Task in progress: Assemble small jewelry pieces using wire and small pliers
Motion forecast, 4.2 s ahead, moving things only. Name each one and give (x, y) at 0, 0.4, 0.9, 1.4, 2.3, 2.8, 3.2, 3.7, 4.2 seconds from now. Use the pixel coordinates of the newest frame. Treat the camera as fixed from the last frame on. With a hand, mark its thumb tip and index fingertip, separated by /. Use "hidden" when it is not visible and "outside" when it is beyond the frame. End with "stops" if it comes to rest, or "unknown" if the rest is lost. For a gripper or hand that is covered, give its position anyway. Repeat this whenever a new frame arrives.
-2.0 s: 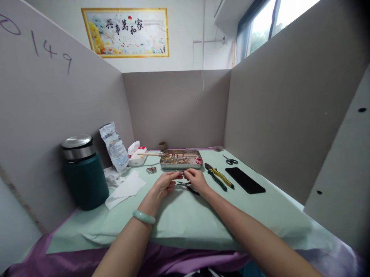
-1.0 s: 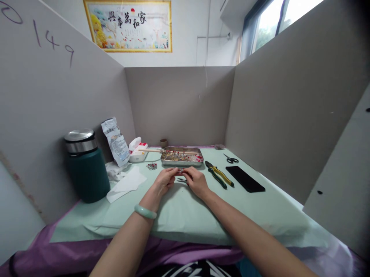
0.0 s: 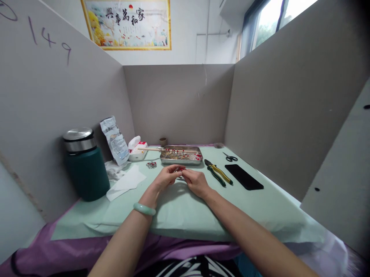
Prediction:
left hand: (183, 172)/(184, 168) (183, 174)/(183, 163) (182, 172)/(183, 168) (179, 169)/(181, 167) (182, 170)/(179, 176) (180, 168)/(178, 175) (181, 167)/(179, 174) (179, 167)/(180, 174) (182, 173)/(183, 170)
right hand: (184, 175)/(179, 177) (184, 175)/(178, 172) (184, 174)/(178, 172) (184, 173)/(183, 167) (183, 171)/(184, 177) (185, 170)/(183, 169) (184, 171)/(183, 173) (188, 168)/(187, 170) (186, 170)/(184, 171)

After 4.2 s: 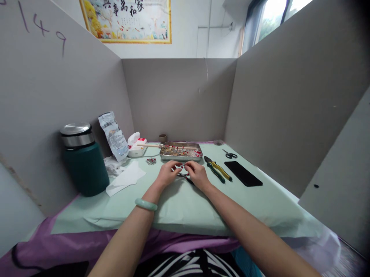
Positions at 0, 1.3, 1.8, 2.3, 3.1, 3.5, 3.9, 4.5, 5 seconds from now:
small black-handled pliers: (186, 176) (197, 164) (184, 174) (184, 175) (185, 175) (185, 174) (186, 173) (183, 170) (183, 170)
small beaded wire jewelry piece: (182, 166) (178, 165) (176, 163) (177, 164) (177, 162) (176, 161) stops
left hand: (181, 169)/(182, 166) (179, 164)/(179, 164) stops
right hand: (186, 166)/(184, 167) (198, 160)/(194, 162) (183, 169)/(180, 174) stops

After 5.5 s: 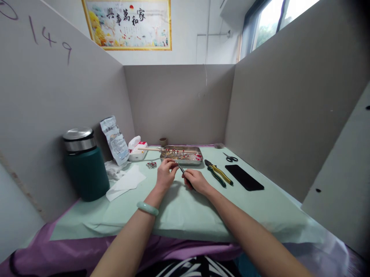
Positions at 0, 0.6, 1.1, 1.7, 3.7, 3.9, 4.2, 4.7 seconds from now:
small black-handled pliers: (184, 174) (188, 178) (190, 181) stops
small beaded wire jewelry piece: (176, 163) (179, 170) (184, 170) (180, 169) (179, 172) (178, 172) (178, 171) (175, 169)
left hand: (178, 166)/(179, 166) (180, 166)/(179, 166) (184, 170)/(183, 169) (182, 170)/(182, 169) (179, 170)/(179, 174) (180, 170)/(180, 175) (179, 169)/(180, 174) (176, 170)/(178, 169)
right hand: (185, 174)/(183, 179) (184, 175)/(186, 171) (186, 169)/(184, 171) (196, 162)/(196, 166) unknown

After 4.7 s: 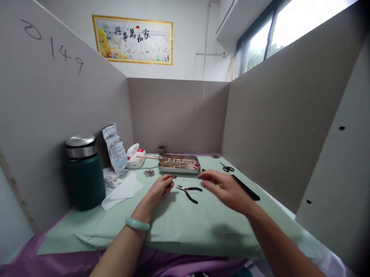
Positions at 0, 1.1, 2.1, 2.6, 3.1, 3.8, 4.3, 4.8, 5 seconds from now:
small black-handled pliers: (188, 191) (186, 176) (186, 181) (186, 181) (188, 181) (187, 181) (186, 181) stops
left hand: (174, 179)/(177, 178) (176, 172)/(177, 174) stops
right hand: (196, 186)/(194, 180) (184, 175)/(181, 174) (184, 186)/(181, 181) (188, 186)/(183, 180) (188, 185)/(183, 180) (187, 187)/(182, 181) stops

